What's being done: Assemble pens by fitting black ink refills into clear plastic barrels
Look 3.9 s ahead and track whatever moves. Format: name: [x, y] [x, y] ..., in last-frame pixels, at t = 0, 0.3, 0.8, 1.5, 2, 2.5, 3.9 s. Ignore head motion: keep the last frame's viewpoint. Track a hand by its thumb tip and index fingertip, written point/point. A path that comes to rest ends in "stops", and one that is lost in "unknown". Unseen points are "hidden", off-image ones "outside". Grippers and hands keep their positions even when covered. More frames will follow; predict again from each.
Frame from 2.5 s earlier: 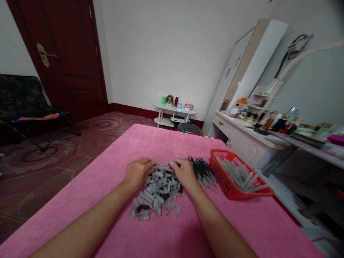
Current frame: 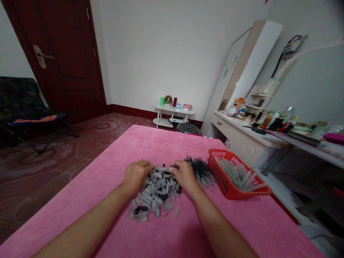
clear plastic pen: [161, 168] [161, 169] [161, 169] [160, 168] [186, 139] [152, 163] [220, 156]
left hand: [152, 170]/[155, 167] [151, 170]/[155, 167] [150, 169]/[155, 167] [146, 167]/[152, 164] [149, 159]/[141, 142] [154, 156]/[158, 159] [134, 154]/[134, 152]
right hand: [170, 169]/[169, 172] [171, 170]/[168, 171] [169, 170]/[169, 173] [170, 178]/[169, 173] [186, 154]/[184, 154] [161, 171]/[162, 176] [221, 159]/[217, 156]

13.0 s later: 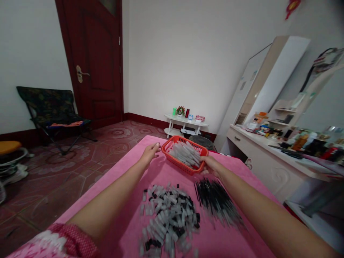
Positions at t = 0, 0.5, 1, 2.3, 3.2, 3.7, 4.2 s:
red plastic basket: [184, 155] [177, 154] [179, 156] [175, 152] [175, 155] [178, 151] [180, 147]
bunch of clear pen barrels: [185, 154] [177, 155] [177, 159] [172, 172] stops
left hand: [160, 142]/[162, 144] [164, 150]/[162, 147] [163, 152]/[161, 149] [161, 156]/[161, 152] [163, 157]/[162, 148] [162, 158]/[162, 153] [161, 155]/[159, 149]
right hand: [199, 161]/[196, 161] [191, 156]/[190, 159] [193, 162]/[191, 158] [190, 164]/[186, 160] [189, 160]/[192, 152] unknown

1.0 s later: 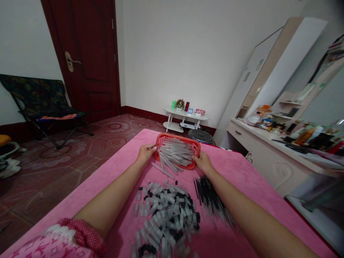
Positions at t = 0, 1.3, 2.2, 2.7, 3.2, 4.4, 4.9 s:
red plastic basket: [177, 151] [174, 147] [174, 149] [176, 145] [179, 141] [276, 202] [285, 212]
bunch of clear pen barrels: [175, 155] [171, 169] stops
left hand: [160, 147]/[158, 144] [158, 151]/[158, 147] [160, 152]/[159, 143] [159, 153]/[159, 148] [157, 150]/[156, 144] [153, 151]/[154, 148] [149, 166]/[148, 157]

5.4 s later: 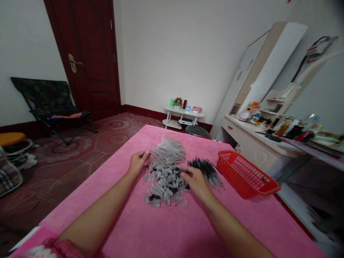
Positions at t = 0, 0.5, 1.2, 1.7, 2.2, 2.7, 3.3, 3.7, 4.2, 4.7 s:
black ink refill: hidden hidden hidden hidden [190, 159] [179, 164] [180, 165] [172, 162] hidden hidden
small pen tip cap: hidden hidden hidden hidden hidden hidden hidden hidden [189, 180] [184, 170]
left hand: [150, 152]/[151, 156] [156, 156]/[156, 160] [162, 157]/[163, 159] [162, 157]/[163, 158] [159, 155]/[160, 156] [152, 152]/[152, 155] [159, 155]/[158, 158] [163, 159]/[163, 160] [158, 156]/[157, 156] [160, 157]/[159, 160]
right hand: [182, 173]/[179, 174] [173, 167]/[173, 165] [190, 163]/[188, 162] [192, 171]/[196, 173] [198, 169]/[197, 171] [192, 171]/[189, 174] [193, 169]/[189, 171] [185, 164]/[183, 158] [194, 182]/[190, 180] [187, 174]/[184, 172]

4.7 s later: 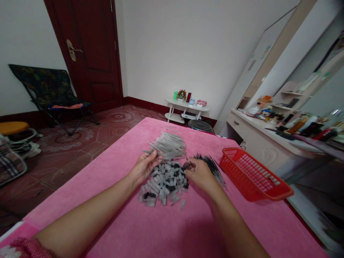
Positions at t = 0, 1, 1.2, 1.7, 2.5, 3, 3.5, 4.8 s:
clear pen barrel: [155, 156] [160, 158] [161, 159] [161, 160] [163, 160] [165, 161] [164, 162] [151, 149]
small pen tip cap: [183, 168] [175, 163] [174, 163] [173, 163] [174, 162] [175, 164] [175, 165] hidden
left hand: [157, 153]/[155, 155] [158, 153]/[158, 155] [161, 155]/[158, 159] [163, 156]/[160, 159] [165, 159]/[162, 157] [165, 160]/[163, 159] [166, 160]/[163, 159] [154, 151]/[155, 150]
right hand: [187, 172]/[183, 169] [176, 167]/[175, 164] [176, 166]/[176, 162] [176, 166]/[175, 163] [176, 162]/[175, 165] [176, 164]/[175, 173] [175, 164]/[175, 172] [190, 180]/[188, 179]

